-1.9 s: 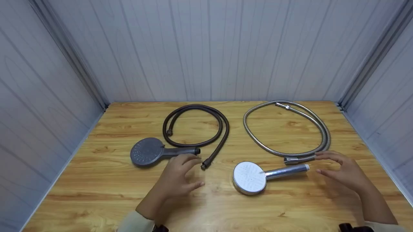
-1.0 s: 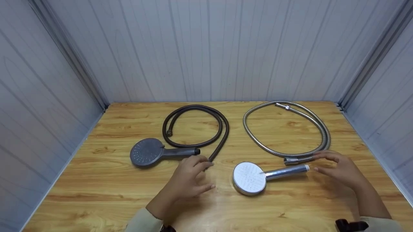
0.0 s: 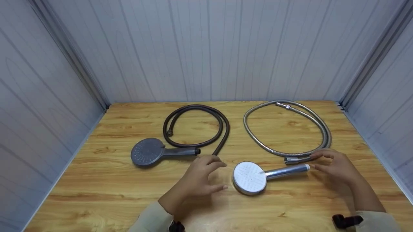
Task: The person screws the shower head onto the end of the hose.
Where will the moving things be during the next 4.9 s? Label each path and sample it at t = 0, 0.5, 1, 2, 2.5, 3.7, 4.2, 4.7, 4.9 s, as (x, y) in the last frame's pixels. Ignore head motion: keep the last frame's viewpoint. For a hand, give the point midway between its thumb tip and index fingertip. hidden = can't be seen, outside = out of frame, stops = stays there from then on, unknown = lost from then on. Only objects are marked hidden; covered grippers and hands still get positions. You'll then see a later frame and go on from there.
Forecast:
left hand: (224, 174) (229, 175) (235, 174) (248, 175) (255, 178) (265, 179) (268, 179) stops
right hand: (308, 161) (306, 159) (306, 160) (304, 161) (304, 161) (303, 161) stops

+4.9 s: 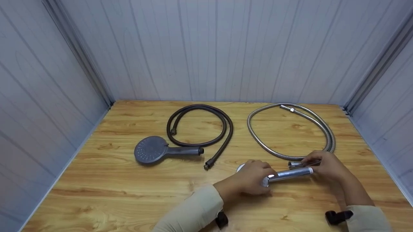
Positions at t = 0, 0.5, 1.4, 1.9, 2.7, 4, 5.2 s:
chrome shower head with white face: (272, 177) (268, 177) (270, 179) (271, 179) (266, 178) (255, 171) (252, 168)
left hand: (273, 183) (268, 182) (272, 179) (275, 178) (271, 177) (258, 170) (255, 168)
right hand: (303, 164) (302, 164) (298, 166) (298, 166) (298, 165) (298, 164) (293, 167)

